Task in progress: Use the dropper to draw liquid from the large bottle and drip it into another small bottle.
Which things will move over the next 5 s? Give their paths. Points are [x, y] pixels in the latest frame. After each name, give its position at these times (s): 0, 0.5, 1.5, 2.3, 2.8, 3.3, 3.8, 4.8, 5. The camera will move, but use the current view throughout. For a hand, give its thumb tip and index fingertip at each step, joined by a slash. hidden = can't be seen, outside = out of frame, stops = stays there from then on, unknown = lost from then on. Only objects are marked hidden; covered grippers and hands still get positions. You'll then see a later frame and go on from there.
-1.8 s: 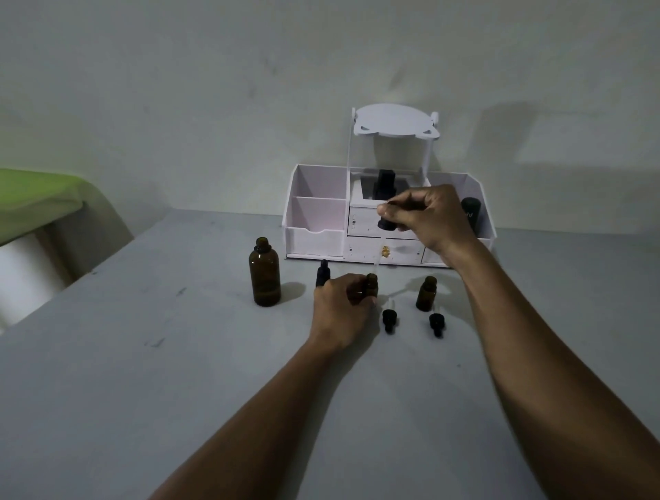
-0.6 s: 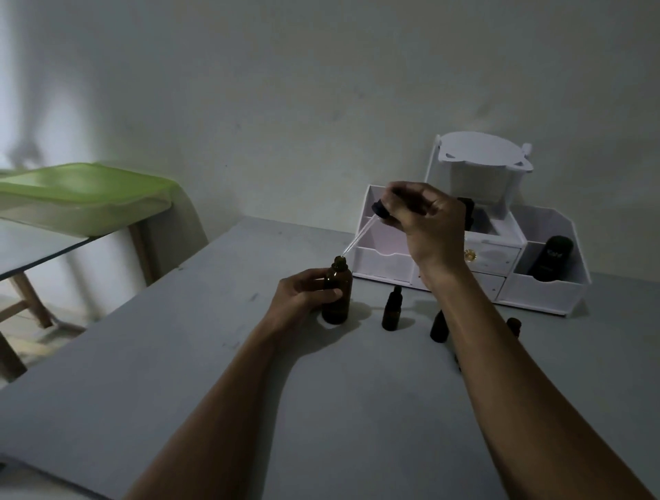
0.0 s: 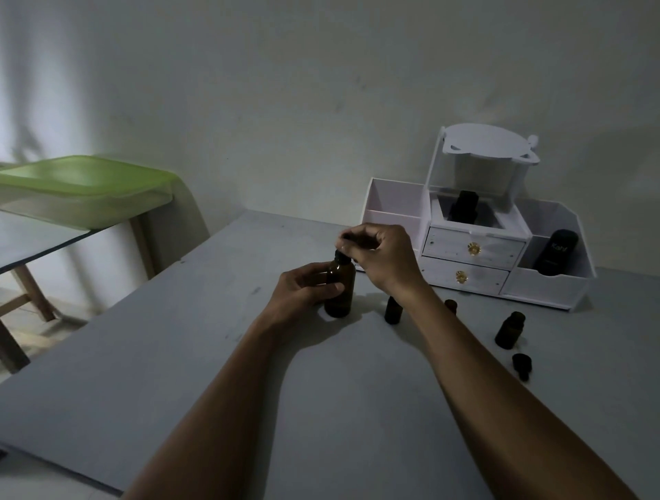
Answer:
large dropper with black cap and glass pipette: [343, 255] [343, 255] [483, 233] [464, 260] [467, 258] [471, 216] [380, 213] [338, 259] [338, 259]
left hand: [340, 288]/[340, 265] [339, 289]/[340, 266] [467, 321]/[447, 289] [450, 323]/[449, 304] [451, 322]/[446, 299] [400, 273]/[394, 256] [339, 290]/[336, 267] [330, 281]/[317, 254] [342, 275]/[337, 259]
right hand: [340, 241]/[340, 235] [339, 240]/[341, 241] [498, 221]/[494, 215] [472, 247]/[472, 242] [472, 244]/[473, 240] [484, 201]/[485, 192] [388, 203]/[392, 192] [346, 250]/[352, 217] [423, 273]/[415, 254]

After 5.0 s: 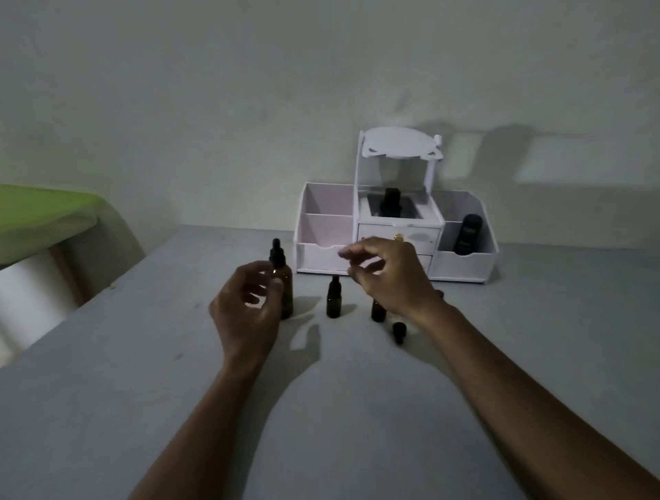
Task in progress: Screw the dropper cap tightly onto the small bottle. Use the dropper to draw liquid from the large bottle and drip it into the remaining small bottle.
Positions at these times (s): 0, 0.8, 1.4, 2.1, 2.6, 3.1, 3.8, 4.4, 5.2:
small black dropper cap: [399, 331] [416, 271] [389, 299] stops
left hand: [277, 278]/[270, 264] [389, 320]/[379, 289] [390, 327]/[401, 319] [388, 323]/[391, 308] [391, 321]/[395, 308] [392, 322]/[394, 305] [384, 322]/[371, 299] [282, 293]/[272, 274] [289, 307]/[281, 284]
right hand: [352, 267]/[342, 250] [414, 272]/[415, 256] [382, 303]/[385, 289] [391, 300]/[390, 284] [391, 296]/[395, 277] [395, 302]/[388, 279] [390, 301]/[397, 277] [329, 280]/[326, 256] [282, 248]/[283, 237]

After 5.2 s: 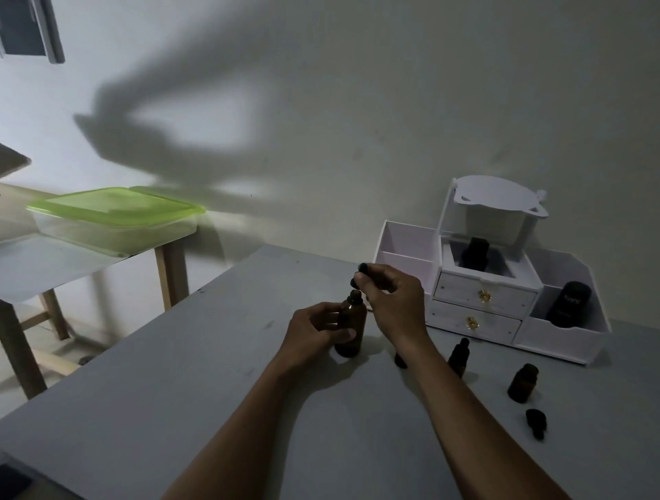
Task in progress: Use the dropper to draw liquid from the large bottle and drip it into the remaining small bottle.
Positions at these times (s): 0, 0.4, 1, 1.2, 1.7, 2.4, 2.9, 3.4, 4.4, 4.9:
large dropper with black cap and glass pipette: [358, 281] [364, 272] [357, 295] [357, 293] [394, 227] [568, 278] [574, 301] [549, 312] [515, 242] [402, 223]
left hand: [355, 333]/[350, 308] [354, 332]/[349, 306] [354, 332]/[349, 306] [354, 333]/[349, 306] [355, 334]/[348, 300] [518, 370]/[507, 345] [540, 386]/[516, 354] [524, 385]/[521, 364] [453, 324]/[445, 300] [350, 284]/[338, 263]
right hand: [360, 274]/[362, 264] [364, 262]/[364, 255] [357, 282]/[357, 280] [359, 278]/[358, 278] [395, 211]/[398, 210] [562, 261]/[568, 257] [565, 289]/[566, 287] [543, 297]/[543, 293] [514, 229]/[515, 225] [406, 214]/[408, 210]

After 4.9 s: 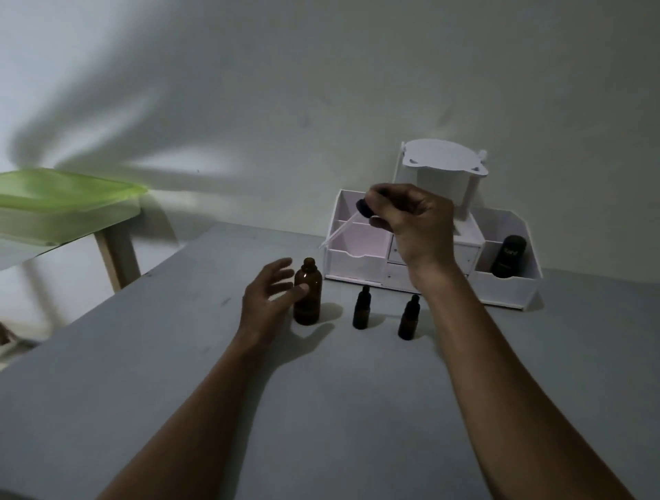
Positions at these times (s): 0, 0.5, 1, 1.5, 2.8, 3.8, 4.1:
large dropper with black cap and glass pipette: [366, 207] [330, 220] [308, 264] [309, 263] [488, 214] [491, 265] [492, 265]
left hand: [310, 284]/[294, 258] [306, 300]/[303, 275] [308, 296]/[303, 272] [308, 297]/[301, 273] [440, 324]/[434, 299] [465, 339]/[469, 327] [465, 339]/[462, 321]
right hand: [371, 195]/[372, 190] [330, 207]/[329, 201] [303, 252]/[304, 244] [306, 247]/[306, 249] [486, 197]/[487, 192] [483, 253]/[487, 253] [485, 253]/[488, 253]

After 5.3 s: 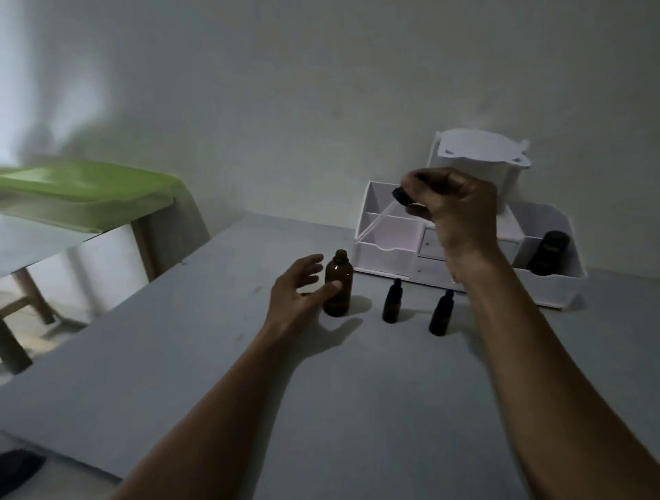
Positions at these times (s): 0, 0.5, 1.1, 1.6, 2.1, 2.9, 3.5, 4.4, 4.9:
large dropper with black cap and glass pipette: [403, 195] [380, 203] [343, 255] [342, 255] [341, 254] [512, 161] [532, 253] [517, 263] [535, 235]
left hand: [340, 285]/[324, 256] [338, 290]/[331, 263] [339, 285]/[330, 262] [338, 286]/[331, 262] [336, 287]/[328, 263] [386, 275]/[382, 256] [511, 328]/[489, 299] [503, 331]/[503, 315] [514, 347]/[491, 310]
right hand: [405, 179]/[407, 176] [378, 189]/[379, 185] [335, 241]/[335, 234] [335, 238]/[335, 240] [334, 239]/[335, 236] [524, 137]/[520, 134] [542, 241]/[544, 243] [529, 251]/[531, 252] [551, 220]/[551, 216]

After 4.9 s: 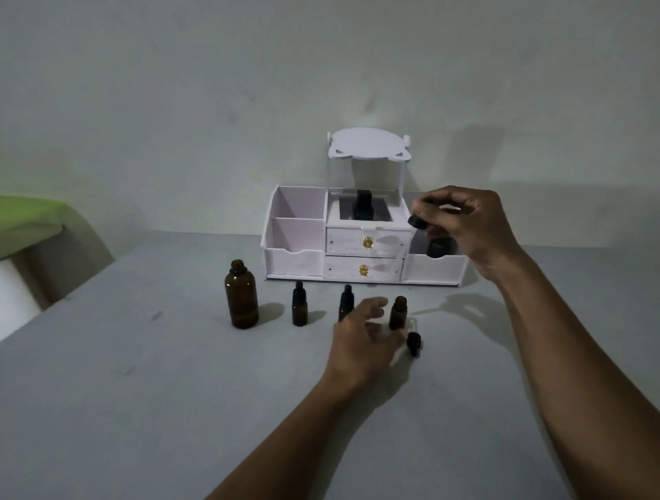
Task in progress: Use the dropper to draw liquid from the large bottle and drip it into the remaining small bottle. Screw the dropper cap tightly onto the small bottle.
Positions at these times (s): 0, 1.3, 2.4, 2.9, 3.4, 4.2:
large dropper with black cap and glass pipette: [419, 221] [248, 239] [236, 282] stops
small black dropper cap: [415, 341] [415, 341] [417, 342] [459, 309] [438, 334] [437, 333]
left hand: [406, 328]/[387, 296] [233, 297]/[230, 277] [390, 337]/[381, 304] [439, 362]/[415, 326] [440, 366]/[449, 352] [437, 361]/[438, 345]
right hand: [416, 206]/[416, 203] [230, 231]/[229, 213] [418, 349]/[400, 338] [459, 315]/[460, 298] [430, 338]/[437, 323] [435, 332]/[443, 311]

